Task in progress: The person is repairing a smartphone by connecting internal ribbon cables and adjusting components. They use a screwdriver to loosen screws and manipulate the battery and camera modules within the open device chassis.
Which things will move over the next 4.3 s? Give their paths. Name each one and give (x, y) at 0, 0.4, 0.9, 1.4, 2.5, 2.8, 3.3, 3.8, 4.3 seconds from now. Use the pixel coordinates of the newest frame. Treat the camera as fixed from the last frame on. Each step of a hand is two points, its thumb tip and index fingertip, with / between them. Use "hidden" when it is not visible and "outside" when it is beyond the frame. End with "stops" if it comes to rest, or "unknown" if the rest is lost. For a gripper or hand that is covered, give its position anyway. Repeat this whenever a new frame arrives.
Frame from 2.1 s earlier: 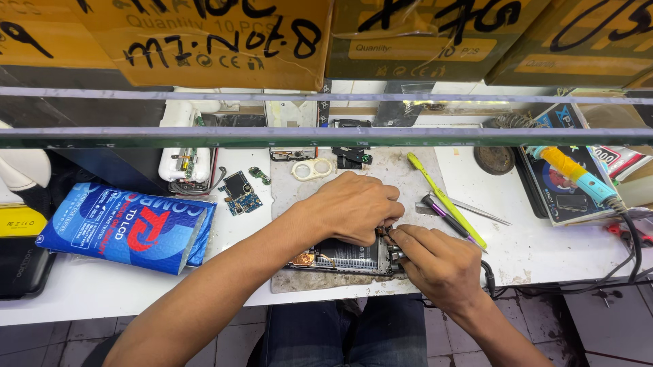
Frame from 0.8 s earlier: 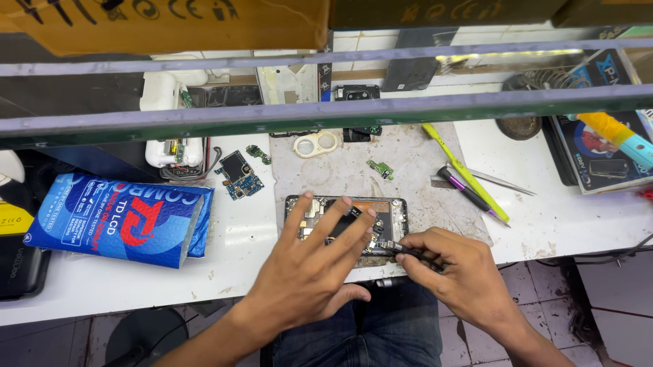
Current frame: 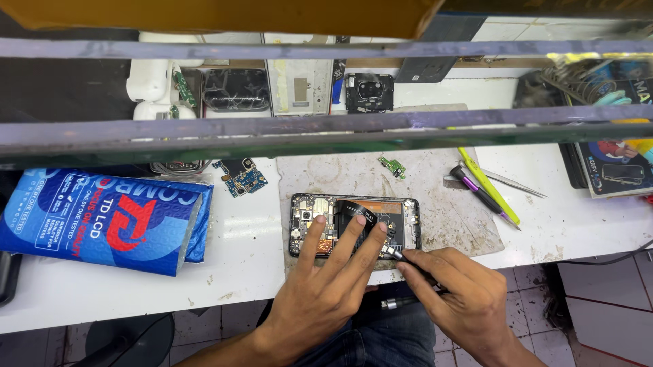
open smartphone chassis: (355, 226) (357, 227) (360, 229) (361, 222) (343, 232) (346, 230) (361, 229) (357, 228) (355, 223)
black charging cable with silver plug: (402, 256) (398, 255) (408, 258) (403, 250) hidden hidden (434, 201) (434, 193) (438, 193)
left hand: (365, 282)/(363, 254) (366, 271)/(365, 253) (382, 260)/(378, 247) (376, 260)/(382, 234) (288, 264)/(296, 237) (293, 259)/(314, 236) (321, 227)/(331, 205) (404, 211)/(394, 206) (402, 206)/(395, 203)
right hand: (403, 269)/(408, 250) (400, 266)/(405, 252) (409, 270)/(416, 257) (421, 272)/(408, 243) (391, 225)/(393, 196) (393, 222)/(395, 199) (406, 212)/(401, 193) (407, 211)/(406, 188) (409, 204)/(415, 191)

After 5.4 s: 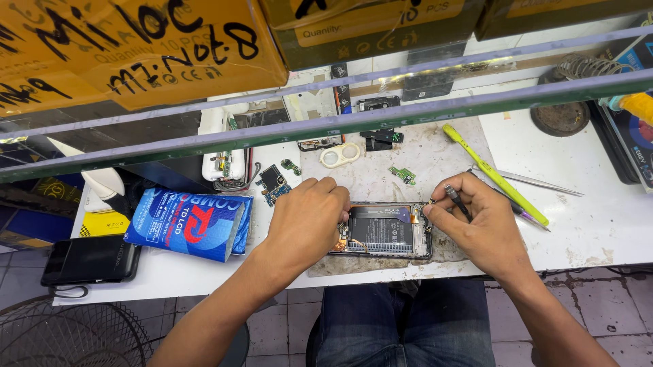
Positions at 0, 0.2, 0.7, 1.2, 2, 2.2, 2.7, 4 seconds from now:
black ribbon cable with small charging board: (380, 212) (381, 212) (382, 215) (382, 219) (399, 221) (389, 215) (365, 174) (374, 207)
black charging cable with silver plug: (456, 199) (456, 199) (457, 201) (457, 201) (461, 199) (460, 199) (461, 197) (477, 218)
left hand: (344, 213)/(339, 211) (343, 212)/(338, 209) (341, 213)/(337, 208) (351, 220)/(345, 218) (389, 216)/(401, 209) (349, 220)/(373, 201) (363, 201)/(365, 159) (414, 215)/(409, 199)
right hand: (429, 209)/(434, 201) (428, 210)/(435, 202) (428, 211)/(435, 203) (431, 211)/(436, 202) (434, 207)/(439, 197) (434, 207)/(437, 198) (435, 208)/(440, 192) (437, 221)/(438, 205)

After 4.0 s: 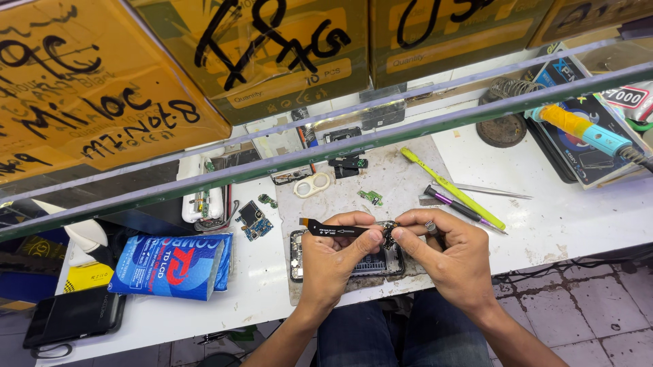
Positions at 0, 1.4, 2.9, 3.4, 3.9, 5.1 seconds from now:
black ribbon cable with small charging board: (341, 230) (344, 230) (342, 242) (345, 245) (351, 246) (336, 237)
black charging cable with silver plug: (434, 230) (433, 236) (412, 232) (395, 250) (396, 252) (404, 246)
left hand: (376, 234)/(373, 220) (382, 233)/(375, 214) (366, 244)/(362, 239) (367, 246)/(363, 242) (373, 247)/(368, 237) (386, 250)/(384, 243)
right hand: (399, 237)/(399, 223) (399, 237)/(399, 222) (410, 249)/(397, 226) (402, 252)/(391, 240) (405, 254)/(392, 243) (426, 249)/(408, 237)

